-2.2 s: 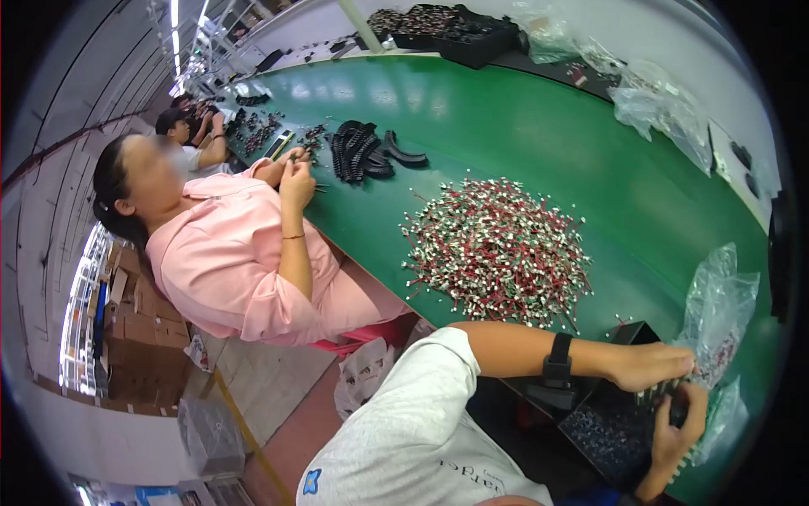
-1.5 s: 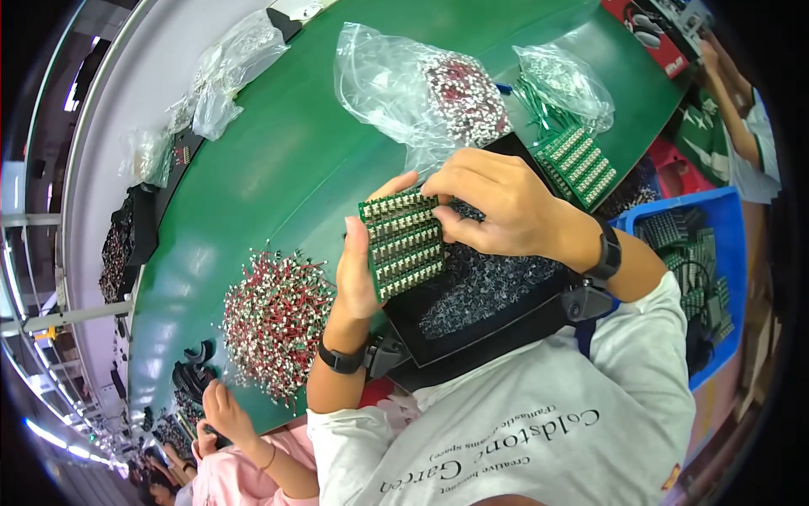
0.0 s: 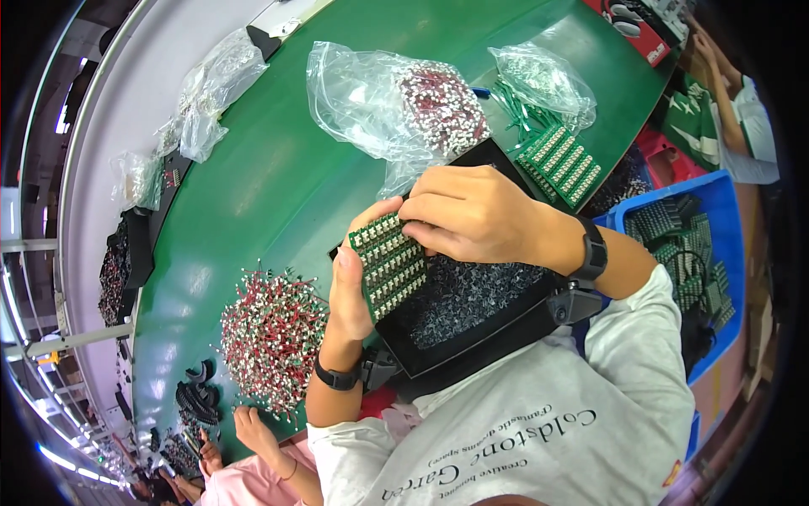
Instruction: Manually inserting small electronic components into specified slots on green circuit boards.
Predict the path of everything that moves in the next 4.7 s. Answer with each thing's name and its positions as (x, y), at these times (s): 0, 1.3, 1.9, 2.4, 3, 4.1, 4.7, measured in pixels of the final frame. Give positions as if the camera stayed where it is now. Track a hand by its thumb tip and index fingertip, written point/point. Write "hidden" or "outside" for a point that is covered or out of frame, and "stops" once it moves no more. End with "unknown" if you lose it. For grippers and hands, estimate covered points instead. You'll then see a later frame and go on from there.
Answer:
green circuit board with white connectors: (388, 264) (390, 273) (380, 248) (389, 241) (388, 253) stops
left hand: (339, 241)/(391, 195) (355, 236)/(391, 191) (329, 229)/(377, 185) (347, 233)/(390, 185) (346, 227)/(390, 183) (333, 221)/(389, 182) (320, 221)/(380, 181)
right hand: (416, 228)/(417, 218) (393, 252)/(383, 246) (422, 267)/(410, 262) (404, 267)/(389, 267) (403, 256)/(391, 258) (415, 242)/(399, 239) (420, 237)/(406, 231)

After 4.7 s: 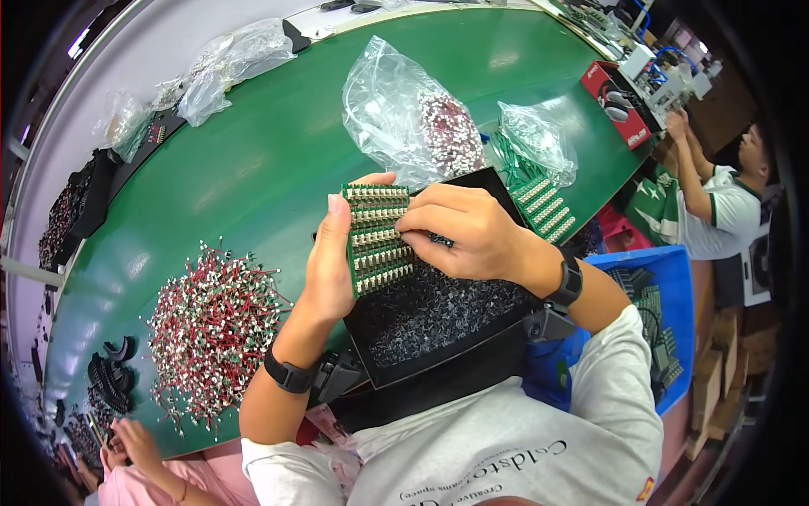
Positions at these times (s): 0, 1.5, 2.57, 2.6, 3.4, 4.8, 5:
green circuit board with white connectors: (378, 238) (371, 229) (381, 239) (382, 239) (373, 238) (400, 224) (405, 216)
left hand: (327, 187)/(388, 175) (327, 189)/(384, 177) (342, 189)/(394, 182) (340, 188)/(393, 182) (327, 188)/(385, 175) (361, 177)/(408, 172) (363, 173)/(411, 172)
right hand: (413, 238)/(405, 224) (386, 263)/(369, 254) (414, 273)/(418, 272) (414, 282)/(421, 280) (398, 256)/(387, 250) (436, 242)/(422, 235) (427, 235)/(418, 228)

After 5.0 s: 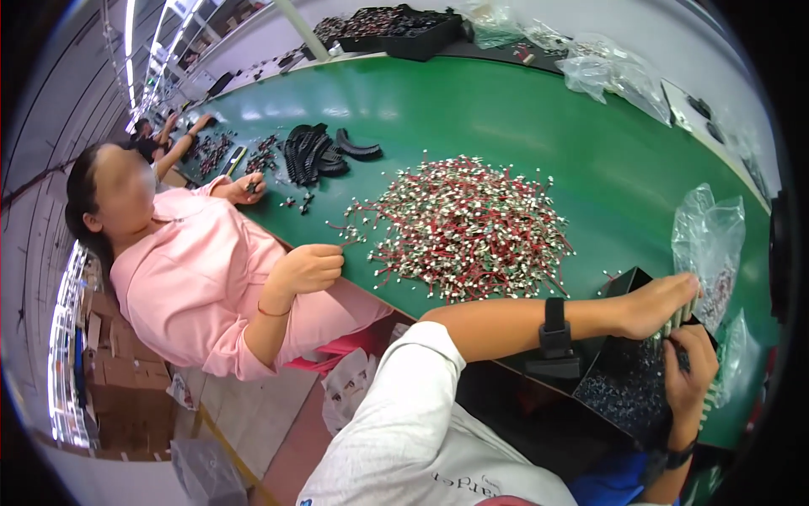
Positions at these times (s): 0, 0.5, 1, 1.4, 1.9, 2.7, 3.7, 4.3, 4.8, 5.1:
green circuit board with white connectors: (676, 319) (677, 316) (665, 311) (663, 306) (661, 299) (659, 302) stops
left hand: (692, 272)/(697, 298) (693, 270)/(692, 294) (677, 260)/(691, 283) (675, 243)/(690, 275) (672, 234)/(688, 265) (673, 240)/(686, 269) (676, 245)/(686, 271) (679, 248)/(686, 273) (683, 258)/(685, 276) (679, 245)/(689, 271)
right hand: (670, 343)/(678, 334) (677, 344)/(679, 338) (662, 341)/(669, 335) (669, 348)/(677, 339) (650, 356)/(664, 346) (652, 351)/(664, 342) (654, 357)/(664, 350) (659, 349)/(665, 343) (646, 347)/(657, 339) (653, 369)/(661, 355)

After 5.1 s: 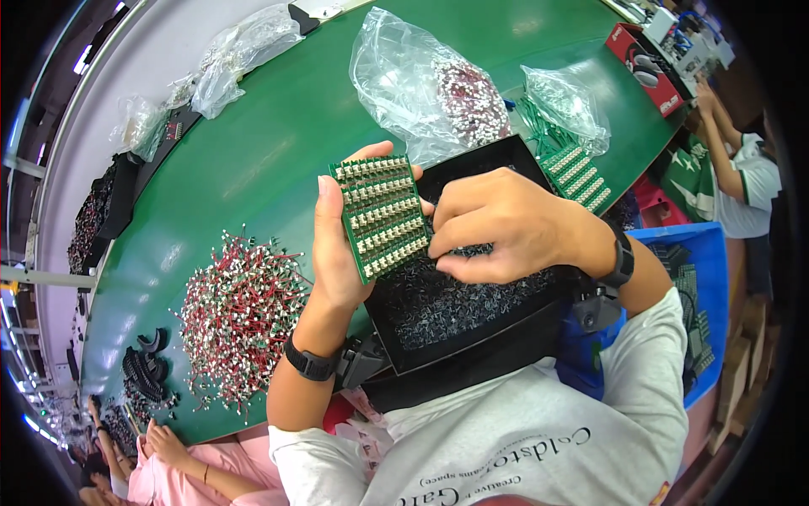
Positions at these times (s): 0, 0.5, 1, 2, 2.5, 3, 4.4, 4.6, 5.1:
green circuit board with white connectors: (383, 216) (406, 153) (359, 205) (361, 209) (367, 211) (369, 209) (371, 209) (379, 214) (391, 212)
left hand: (313, 166)/(385, 143) (314, 180)/(358, 143) (372, 222)/(354, 134) (327, 202)/(355, 144) (336, 208)/(367, 148) (345, 201)/(372, 148) (351, 197)/(384, 152) (353, 194)/(387, 154) (389, 221)/(408, 162)
right hand: (452, 262)/(435, 252) (444, 166)/(412, 130) (403, 211)/(398, 200) (418, 192)/(412, 181) (409, 198)/(410, 188) (408, 187)/(400, 179) (425, 186)/(424, 183) (416, 187)/(414, 180) (419, 174)/(416, 164)

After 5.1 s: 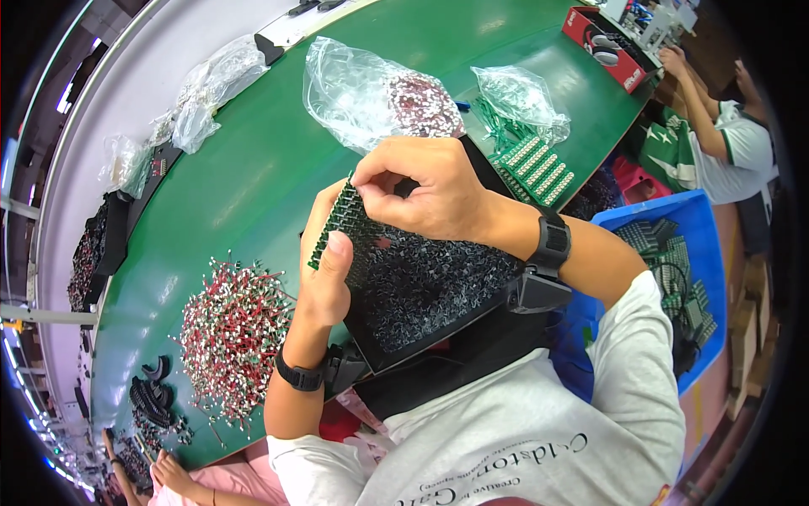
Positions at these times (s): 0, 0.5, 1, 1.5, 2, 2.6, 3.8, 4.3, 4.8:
left hand: (335, 233)/(360, 178) (321, 232)/(351, 173) (302, 237)/(342, 174) (307, 242)/(340, 172) (338, 273)/(332, 173) (294, 251)/(361, 176) (352, 263)/(342, 174) (303, 255)/(333, 171) (311, 258)/(340, 171)
right hand: (366, 187)/(360, 179) (361, 193)/(357, 183) (364, 196)/(361, 185) (357, 211)/(351, 195) (348, 222)/(341, 210) (360, 220)/(352, 206) (361, 206)/(351, 199) (360, 212)/(356, 198) (357, 213)/(354, 204)

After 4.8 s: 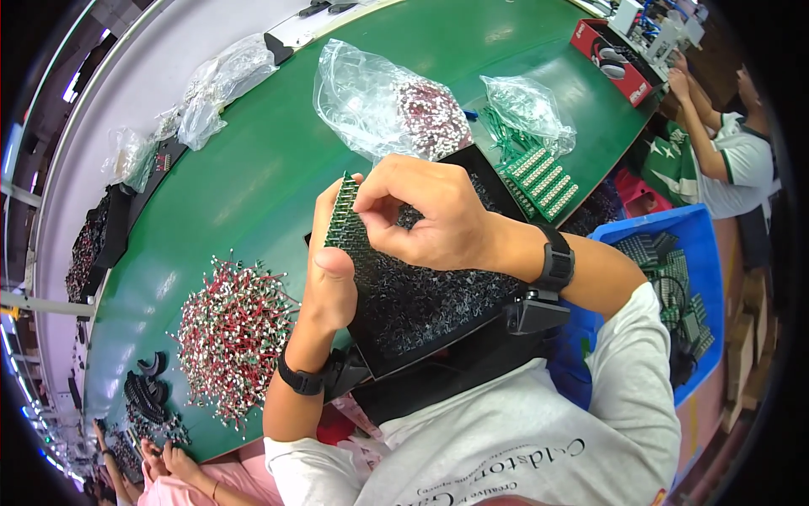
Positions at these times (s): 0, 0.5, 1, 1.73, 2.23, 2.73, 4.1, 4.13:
left hand: (320, 261)/(349, 175) (298, 265)/(349, 174) (312, 265)/(355, 173) (285, 249)/(351, 174) (329, 262)/(341, 168) (299, 268)/(337, 164) (314, 265)/(334, 160) (312, 265)/(333, 159)
right hand: (366, 218)/(364, 208) (375, 227)/(376, 220) (364, 232)/(352, 226) (376, 227)/(362, 225) (361, 229)/(357, 222) (366, 233)/(355, 226) (363, 247)/(351, 239) (363, 247)/(351, 240)

